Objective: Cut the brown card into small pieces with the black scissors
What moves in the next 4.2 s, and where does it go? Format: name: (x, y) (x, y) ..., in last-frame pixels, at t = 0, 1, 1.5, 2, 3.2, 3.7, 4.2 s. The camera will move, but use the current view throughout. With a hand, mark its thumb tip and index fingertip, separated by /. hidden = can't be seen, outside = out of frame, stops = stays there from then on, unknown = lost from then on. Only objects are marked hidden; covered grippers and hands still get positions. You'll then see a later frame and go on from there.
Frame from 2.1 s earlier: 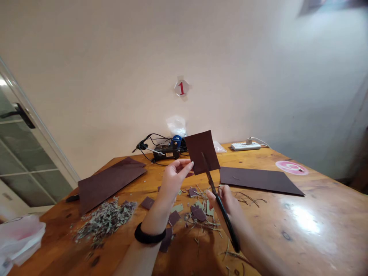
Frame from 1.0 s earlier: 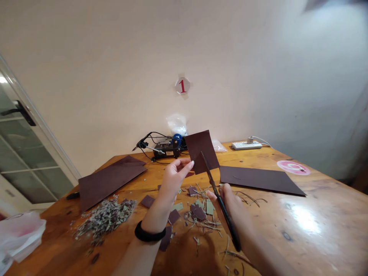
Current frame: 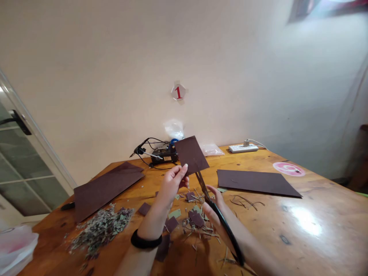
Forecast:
black scissors: (209, 201) hidden hidden (214, 195) (216, 196) stops
brown card piece: (191, 156) (195, 156) (201, 160) (203, 162) (204, 165) (202, 165) (207, 169)
left hand: (190, 165)/(184, 176) (193, 169)/(187, 182) (199, 172)/(193, 184) (203, 174)/(197, 185) (205, 174)/(196, 187) (203, 175)/(195, 185) (208, 179)/(201, 190)

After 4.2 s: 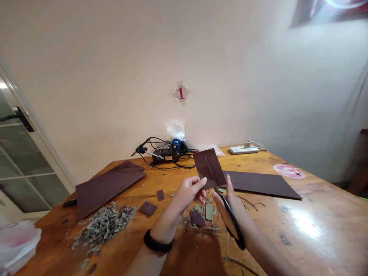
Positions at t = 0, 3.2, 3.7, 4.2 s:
black scissors: (220, 195) hidden (227, 193) hidden
brown card piece: (209, 169) (215, 176) (214, 176) (204, 171)
left hand: (211, 178)/(203, 189) (221, 188)/(213, 198) (221, 188)/(213, 197) (211, 180)/(203, 191)

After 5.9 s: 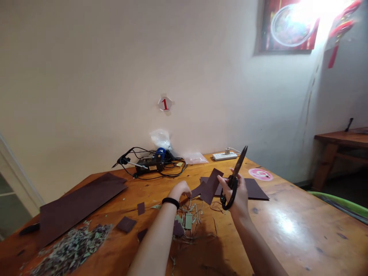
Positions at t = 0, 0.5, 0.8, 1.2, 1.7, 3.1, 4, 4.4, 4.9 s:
black scissors: (233, 179) (233, 180) (225, 186) (215, 192) (216, 193) (215, 192) (209, 194) stops
brown card piece: (212, 186) (211, 186) (204, 191) (193, 202) (193, 204) (192, 205) (176, 200) (176, 201) (175, 203)
brown card strip: (198, 191) (197, 190) (196, 190) (189, 201) hidden hidden hidden hidden hidden
right hand: (220, 174)/(230, 169) (219, 175)/(229, 170) (211, 180)/(220, 174) (200, 188)/(210, 181) (197, 188)/(208, 182) (197, 189)/(207, 182) (191, 194)/(200, 187) (191, 193)/(199, 187) (192, 200)/(203, 186)

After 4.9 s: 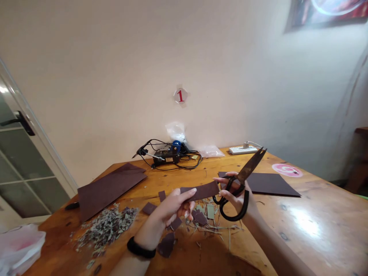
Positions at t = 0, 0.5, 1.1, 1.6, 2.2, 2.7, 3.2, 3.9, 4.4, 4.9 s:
black scissors: (239, 184) (238, 185) (218, 192) (210, 202) (210, 203) (202, 208) (205, 206) (227, 194) (233, 188) (234, 188)
brown card piece: (200, 192) (201, 192) (177, 169) (182, 172) (186, 175) (188, 177) (191, 178) (193, 178) (210, 200) (207, 195)
left hand: (198, 190)/(196, 198) (198, 190)/(198, 199) (177, 170)/(177, 188) (182, 173)/(180, 189) (186, 176)/(182, 192) (185, 177)/(184, 185) (188, 178)/(186, 187) (190, 180)/(186, 186) (206, 200)/(206, 202) (203, 194)/(200, 199)
right hand: (219, 190)/(229, 177) (217, 191)/(224, 174) (210, 196)/(219, 173) (200, 210)/(211, 181) (200, 212)/(208, 182) (196, 220)/(199, 189) (200, 208)/(201, 187) (222, 185)/(220, 177) (222, 181)/(222, 179) (221, 181)/(222, 179)

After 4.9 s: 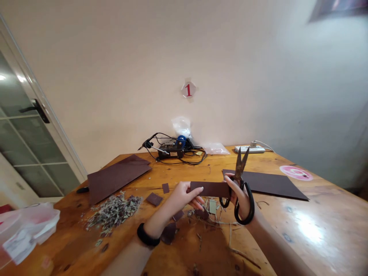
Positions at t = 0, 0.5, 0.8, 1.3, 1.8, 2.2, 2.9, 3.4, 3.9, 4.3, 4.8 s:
brown card piece: (210, 189) (217, 194) (217, 194) (208, 183) (209, 179) (204, 176) (156, 188) (155, 188) (157, 188) (159, 184) (176, 154)
left hand: (207, 188)/(202, 193) (214, 193)/(212, 198) (212, 191)/(211, 199) (202, 180)/(200, 190) (199, 178)/(197, 186) (192, 174)/(187, 182) (151, 186)/(150, 189) (150, 187)/(148, 191) (152, 188)/(150, 190) (156, 182)/(151, 186) (167, 158)/(167, 164)

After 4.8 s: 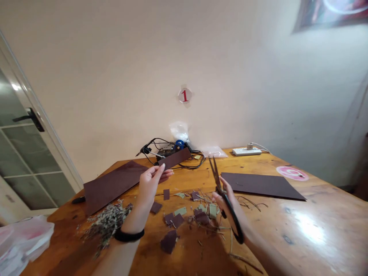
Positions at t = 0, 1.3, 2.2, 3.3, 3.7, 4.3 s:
brown card piece: (174, 159) (205, 173) stops
left hand: (166, 164)/(166, 169) (196, 178)/(193, 186) stops

